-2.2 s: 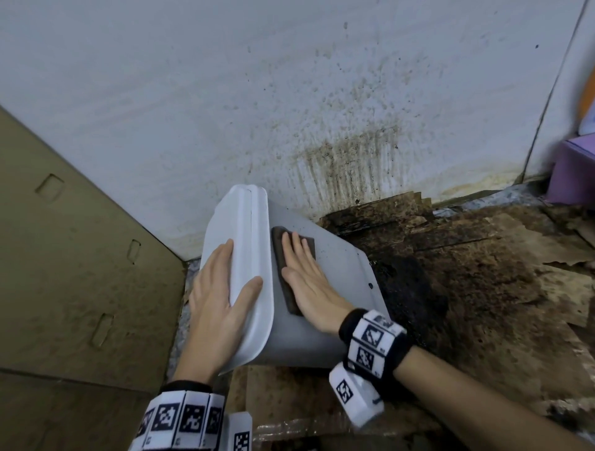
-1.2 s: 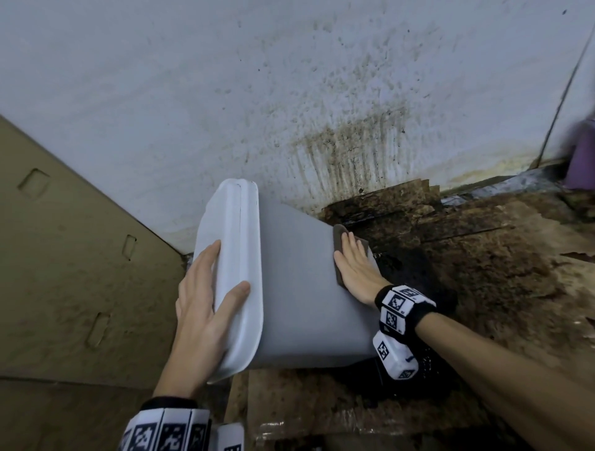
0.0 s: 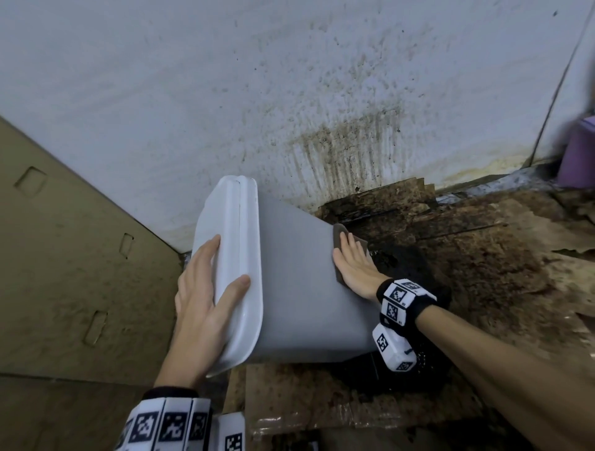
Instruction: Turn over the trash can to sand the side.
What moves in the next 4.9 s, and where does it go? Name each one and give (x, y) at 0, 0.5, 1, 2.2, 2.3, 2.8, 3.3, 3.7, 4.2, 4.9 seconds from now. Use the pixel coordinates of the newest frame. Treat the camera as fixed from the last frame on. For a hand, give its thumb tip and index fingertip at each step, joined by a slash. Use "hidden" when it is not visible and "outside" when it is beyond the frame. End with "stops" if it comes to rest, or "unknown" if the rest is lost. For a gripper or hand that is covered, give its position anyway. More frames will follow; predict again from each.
dark folded sandpaper: (347, 247) (299, 265) (368, 301) (354, 298) (336, 294) (283, 224) (345, 244) (349, 247) (301, 276) (347, 295)
left hand: (240, 279)/(221, 235) (245, 278)/(224, 234) (242, 281)/(222, 236) (245, 280)/(224, 235) (246, 279)/(224, 235) (246, 276)/(224, 231) (243, 277)/(222, 233) (248, 275)/(227, 232) (252, 277)/(230, 232) (247, 280)/(227, 235)
right hand: (335, 251)/(343, 235) (293, 275)/(291, 240) (362, 311)/(365, 283) (346, 308)/(348, 279) (329, 307)/(328, 272) (272, 232)/(272, 203) (345, 251)/(343, 234) (345, 258)/(338, 248) (292, 291)/(289, 252) (342, 306)/(341, 275)

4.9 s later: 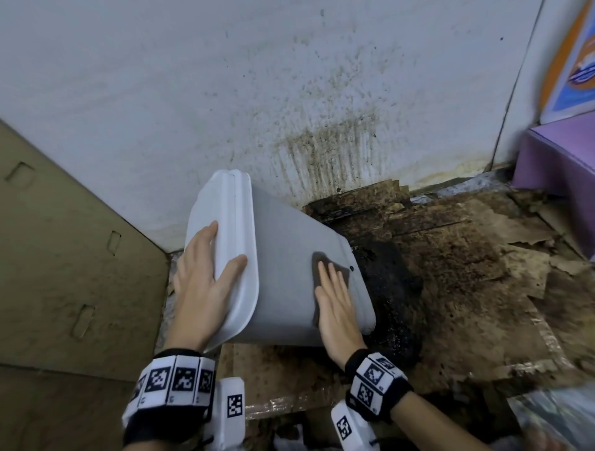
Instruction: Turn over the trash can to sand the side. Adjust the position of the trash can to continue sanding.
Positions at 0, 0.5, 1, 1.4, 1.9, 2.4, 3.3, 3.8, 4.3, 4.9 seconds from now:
grey trash can with white lid: (270, 263) (270, 264) (274, 263) (270, 263) (271, 259) (314, 248) (328, 243) (326, 255) (321, 252) (326, 252)
dark folded sandpaper: (327, 279) (319, 278) (325, 282) (291, 270) (305, 227) (363, 204) (387, 215) (378, 241) (383, 161) (395, 157)
left hand: (237, 258)/(218, 222) (238, 258)/(218, 222) (248, 253)/(226, 217) (249, 254)/(227, 215) (272, 244)/(249, 205) (334, 206)/(318, 179) (308, 234)/(287, 236) (291, 237)/(277, 228) (289, 259)/(260, 272) (270, 251)/(264, 249)
right hand: (323, 288)/(322, 261) (315, 288)/(315, 261) (320, 290)/(325, 265) (286, 286)/(290, 253) (315, 228)/(300, 211) (344, 210)/(347, 182) (344, 234)/(386, 196) (332, 250)/(394, 209) (357, 162)/(387, 141) (367, 155)/(389, 141)

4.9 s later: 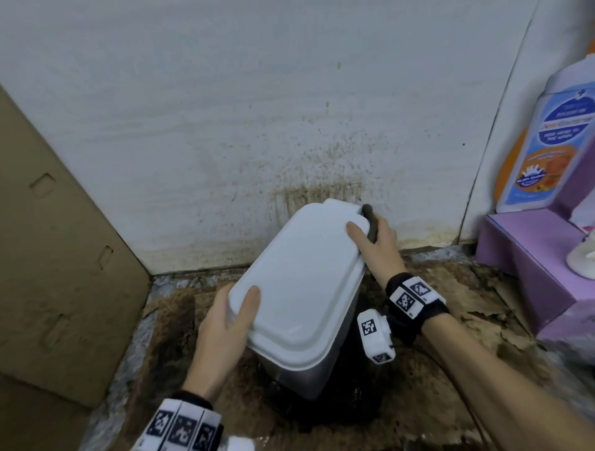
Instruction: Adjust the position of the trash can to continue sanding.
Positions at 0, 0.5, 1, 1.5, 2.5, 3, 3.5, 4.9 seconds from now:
grey trash can with white lid: (302, 293) (316, 295) (317, 295) (320, 292) (274, 295) (254, 295) (255, 292) (253, 290)
dark folded sandpaper: (369, 223) (403, 258) (402, 233) (413, 247) (349, 252) (327, 247) (285, 275) (284, 270)
left hand: (256, 285)/(250, 283) (250, 263)/(242, 263) (274, 290)/(228, 285) (256, 267)/(245, 254) (284, 247)/(279, 225) (246, 245)/(245, 219) (227, 243)/(230, 219) (217, 241)/(222, 217)
right hand: (346, 219)/(367, 209) (381, 252)/(414, 247) (391, 223)/(396, 219) (399, 243)/(407, 231) (356, 242)/(343, 225) (335, 246)/(329, 231) (287, 270)/(282, 244) (287, 269)/(284, 241)

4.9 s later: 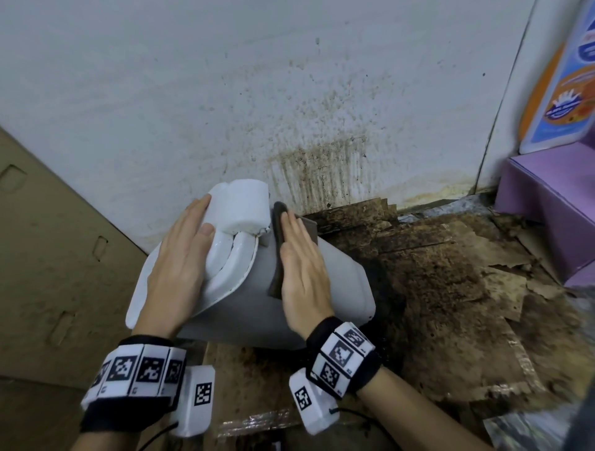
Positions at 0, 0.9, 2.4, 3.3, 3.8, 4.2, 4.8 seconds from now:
dark folded sandpaper: (286, 246) (337, 267) (279, 243) (335, 259) (281, 243) (351, 276) (299, 245)
left hand: (203, 223)/(206, 193) (190, 224)/(197, 195) (193, 227)/(197, 194) (202, 226)/(206, 194) (202, 229)/(206, 196) (201, 228)/(204, 198) (209, 227)/(215, 194)
right hand: (289, 246)/(283, 213) (341, 270)/(336, 246) (276, 246)/(275, 211) (332, 258)/(333, 235) (284, 236)/(277, 204) (354, 276)/(350, 254) (307, 245)/(298, 213)

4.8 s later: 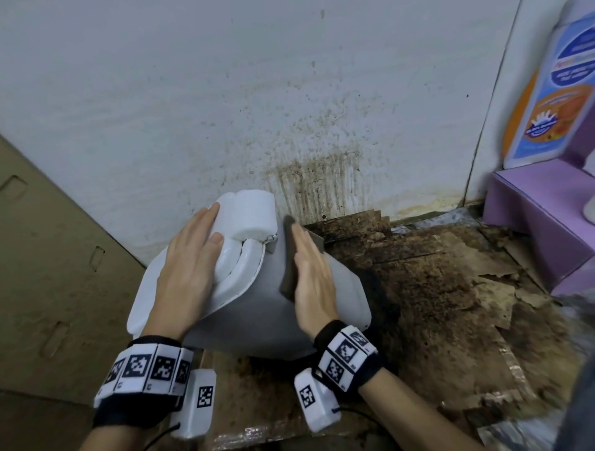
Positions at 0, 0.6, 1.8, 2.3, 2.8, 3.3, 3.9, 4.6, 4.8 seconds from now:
grey trash can with white lid: (253, 283) (251, 282) (248, 283) (243, 281) (253, 278) (296, 282) (317, 283) (312, 283) (312, 283)
dark folded sandpaper: (296, 254) (338, 274) (297, 256) (309, 238) (312, 202) (382, 208) (412, 220) (420, 243) (433, 231)
left hand: (211, 235)/(217, 204) (208, 234)/(211, 204) (223, 237)/(229, 206) (216, 236)/(221, 204) (273, 231)/(261, 196) (247, 243)/(236, 217) (244, 256)/(225, 248) (223, 241)/(198, 249) (236, 251)/(207, 274)
right hand: (304, 253)/(295, 223) (334, 276)/(340, 255) (296, 255)/(300, 232) (318, 232)/(299, 229) (304, 204)/(309, 176) (369, 218)/(372, 185) (390, 228)/(402, 197) (424, 248)/(421, 227) (438, 233)/(434, 214)

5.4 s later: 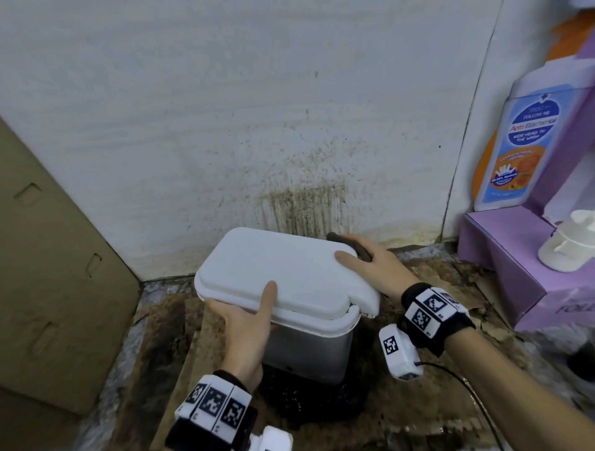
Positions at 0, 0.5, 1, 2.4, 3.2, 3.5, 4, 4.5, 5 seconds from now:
grey trash can with white lid: (288, 296) (294, 292) (289, 297) (294, 309) stops
dark folded sandpaper: (349, 245) (363, 266) (346, 278) (347, 268) (284, 306) (307, 281) (312, 250) (301, 281) (329, 264)
left hand: (271, 284)/(209, 279) (265, 265)/(236, 242) (256, 262)/(240, 242) (252, 278)/(248, 261) (221, 279)/(248, 268) (257, 282)/(252, 263) (249, 283)/(238, 268) (250, 285)/(246, 270) (248, 284)/(239, 270)
right hand: (337, 250)/(336, 234) (347, 265)/(359, 248) (340, 278)/(345, 263) (350, 273)/(346, 252) (266, 344)/(254, 307) (301, 306)/(293, 274) (308, 269)/(302, 243) (306, 301)/(284, 279) (333, 270)/(330, 247)

